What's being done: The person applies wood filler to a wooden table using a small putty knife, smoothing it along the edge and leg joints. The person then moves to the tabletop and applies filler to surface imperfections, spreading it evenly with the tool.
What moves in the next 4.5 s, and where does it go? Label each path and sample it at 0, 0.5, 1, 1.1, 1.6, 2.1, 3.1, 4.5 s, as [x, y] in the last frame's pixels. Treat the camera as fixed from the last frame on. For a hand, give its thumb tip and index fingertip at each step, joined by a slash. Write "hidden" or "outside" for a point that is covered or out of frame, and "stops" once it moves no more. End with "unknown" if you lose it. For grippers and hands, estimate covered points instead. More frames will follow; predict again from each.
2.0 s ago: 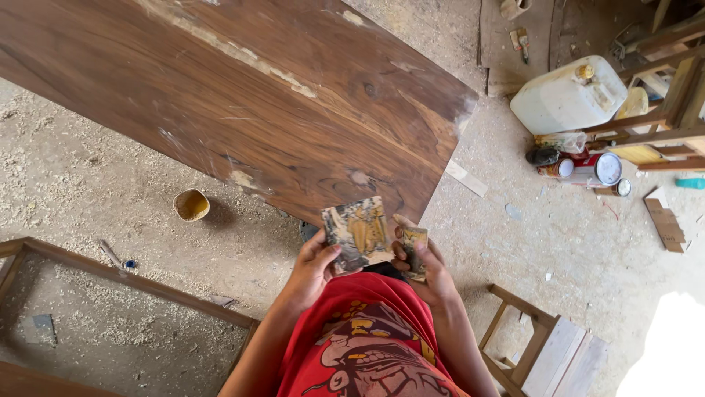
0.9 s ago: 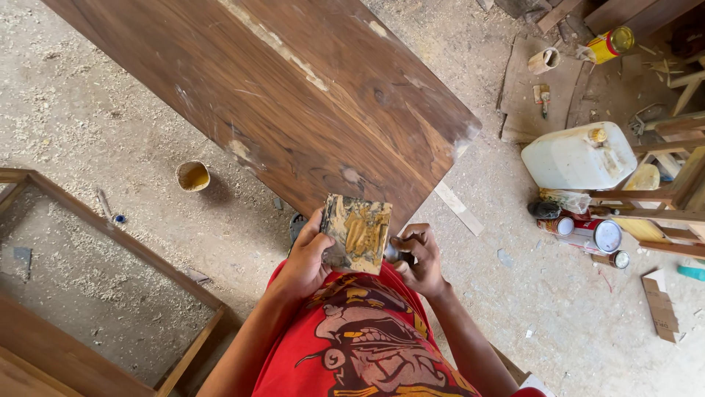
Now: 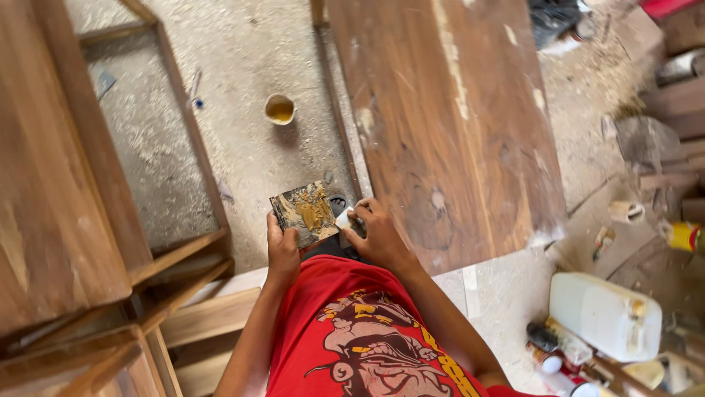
square metal plate with wood filler: [304, 215] [279, 229] [293, 215] [304, 210] [332, 210] [345, 207] [321, 209] [380, 119]
small dark putty scraper: [350, 222] [329, 207] [346, 202] [353, 205] [379, 197] [389, 214] [404, 270] [421, 208]
left hand: [296, 224]/[291, 201] [275, 237]/[262, 215] [282, 222]/[277, 196] [291, 218]/[287, 191] [316, 212]/[318, 180] [327, 211]/[332, 180] [309, 215]/[312, 182] [379, 111]/[394, 102]
right hand: [344, 231]/[351, 215] [323, 213]/[330, 204] [337, 214]/[334, 196] [345, 217]/[341, 199] [375, 213]/[373, 197] [382, 229]/[381, 213] [398, 257]/[392, 259] [428, 191]/[445, 201]

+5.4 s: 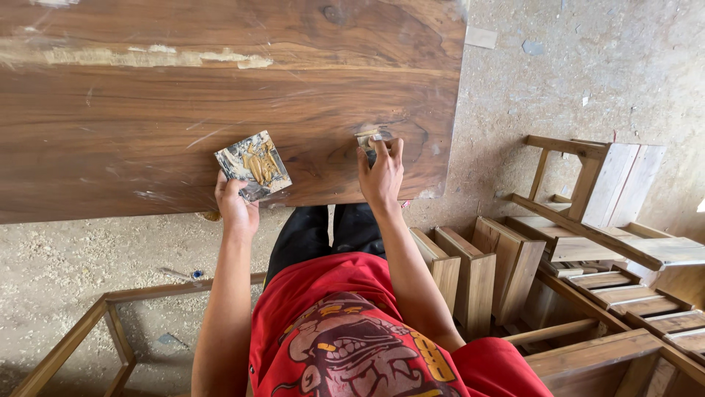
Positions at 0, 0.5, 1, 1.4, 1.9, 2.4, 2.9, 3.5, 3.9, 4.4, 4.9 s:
square metal plate with wood filler: [253, 165] [253, 166] [253, 166] [255, 167] [256, 167] [257, 165] [257, 164] [280, 166] [373, 185] [473, 194] [528, 214]
small dark putty scraper: [369, 147] [367, 146] [366, 142] [368, 140] [366, 137] [373, 135] [363, 132] [402, 194] [415, 205] [513, 217] [567, 234]
left hand: [245, 167]/[237, 139] [245, 166]/[238, 139] [245, 166]/[238, 141] [246, 166]/[239, 141] [248, 166]/[242, 143] [248, 166]/[243, 139] [249, 163]/[242, 137] [270, 170]/[264, 146] [366, 192]/[365, 170] [347, 174]/[331, 149] [327, 141]/[286, 129]
right hand: [352, 135]/[367, 123] [350, 134]/[366, 122] [348, 133]/[362, 123] [353, 132]/[366, 123] [348, 125]/[364, 116] [357, 128]/[372, 122] [347, 126]/[357, 116] [379, 195]/[385, 164] [387, 208]/[402, 178] [483, 222]/[495, 196] [540, 237]/[548, 217]

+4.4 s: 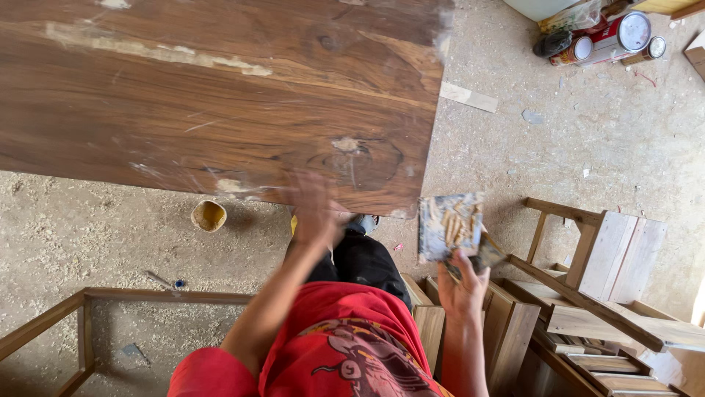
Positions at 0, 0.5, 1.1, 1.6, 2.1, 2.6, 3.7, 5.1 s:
square metal plate with wood filler: [451, 227] [504, 255] [531, 270] [528, 263] [522, 247] [521, 204] [513, 124] [522, 150]
small dark putty scraper: [488, 254] [543, 280] [569, 289] [566, 280] [562, 259] [558, 211] [549, 95] [555, 117]
left hand: [334, 194]/[320, 166] [317, 157]/[281, 139] [343, 131]/[308, 118] [394, 136]/[382, 107] [429, 145]/[418, 115] [456, 185]/[460, 162] [335, 112]/[312, 89] [473, 111]/[473, 76]
right hand: [458, 255]/[472, 232] [516, 280]/[525, 261] [544, 291]/[549, 267] [544, 284]/[547, 266] [540, 266]/[541, 243] [537, 218]/[535, 194] [538, 118]/[519, 101] [545, 141]/[526, 125]

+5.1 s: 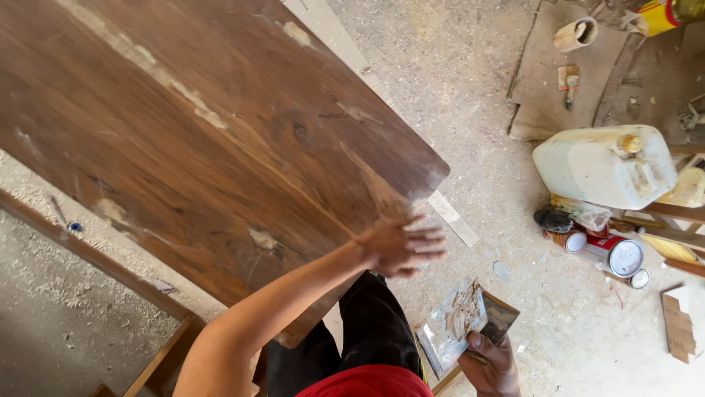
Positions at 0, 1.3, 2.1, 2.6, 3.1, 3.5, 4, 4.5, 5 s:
square metal plate with wood filler: [453, 325] [435, 347] [428, 345] [418, 350] [404, 348] [402, 348] [410, 351] [362, 391] outside
small dark putty scraper: [498, 316] [485, 345] [477, 344] [468, 347] [454, 348] [452, 349] [458, 360] outside outside
left hand: [427, 264]/[447, 230] [398, 245]/[410, 212] [395, 203]/[408, 161] [395, 201]/[406, 159] [401, 187]/[398, 156] [391, 193]/[400, 154] [323, 254]/[334, 213] [298, 267]/[304, 234] [272, 293]/[273, 265]
right hand: [475, 335]/[471, 303] [462, 360]/[459, 327] [455, 359]/[448, 324] [448, 363]/[441, 322] [433, 363]/[430, 322] [431, 365]/[429, 326] [437, 372]/[437, 330] outside/[386, 377] outside

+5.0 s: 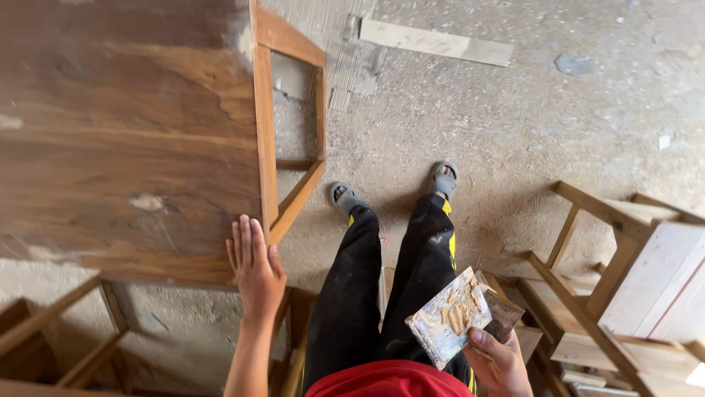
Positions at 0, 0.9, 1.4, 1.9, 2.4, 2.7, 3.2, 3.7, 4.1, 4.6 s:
square metal plate with wood filler: [449, 318] [515, 303] [517, 304] [495, 303] [496, 298] [505, 290] [484, 191] [402, 102] [362, 99] [359, 124]
small dark putty scraper: [501, 315] [572, 287] [577, 291] [550, 288] [552, 284] [561, 268] [532, 156] [419, 68] [363, 61] [356, 89]
left hand: [272, 244]/[252, 220] [246, 224]/[207, 226] [253, 264]/[223, 242] [260, 284]/[231, 266] [252, 278]/[231, 269] [255, 275]/[238, 270] [273, 290]/[253, 285] [329, 234]/[317, 223] [325, 202]/[316, 184] [329, 188]/[319, 172]
right hand: [477, 331]/[471, 294] [547, 307]/[535, 272] [550, 310]/[539, 272] [529, 308]/[515, 278] [529, 304]/[517, 274] [541, 290]/[523, 264] [511, 187]/[495, 155] [419, 93]/[398, 82] [376, 87]/[365, 83] [369, 110]/[352, 105]

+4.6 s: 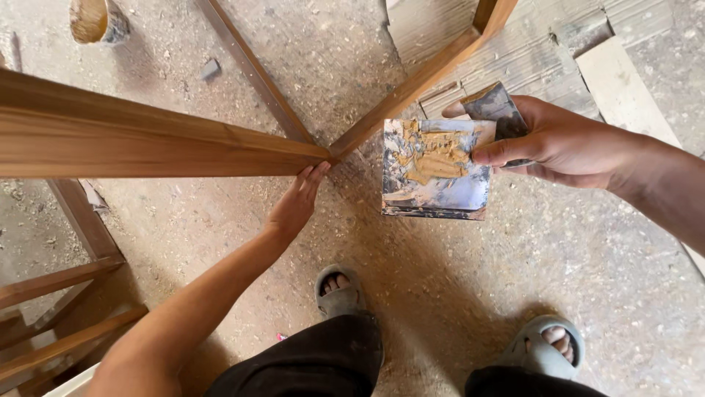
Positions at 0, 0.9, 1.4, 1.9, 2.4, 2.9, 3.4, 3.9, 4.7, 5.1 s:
square metal plate with wood filler: [437, 168] [425, 212] [375, 229] [391, 252] [389, 259] [389, 241] [385, 247] [363, 252] [264, 267] [259, 273]
small dark putty scraper: [497, 115] [475, 173] [428, 186] [461, 209] [424, 241] [422, 240] [409, 243] [436, 220] [339, 178] [312, 185]
left hand: [307, 200]/[319, 169] [357, 267]/[361, 249] [360, 255]/[369, 214] [369, 263]/[378, 220] [365, 257]/[369, 224] [369, 238]/[367, 210] [367, 240]/[365, 214] [346, 249]/[342, 223] [252, 258]/[260, 230] [243, 262]/[251, 232]
right hand: [479, 164]/[459, 133] [458, 209]/[437, 172] [415, 202]/[402, 182] [455, 181]/[426, 208] [426, 270]/[410, 242] [427, 269]/[413, 236] [416, 265]/[410, 242] [417, 215]/[426, 235] [341, 174]/[329, 173] [302, 179]/[313, 170]

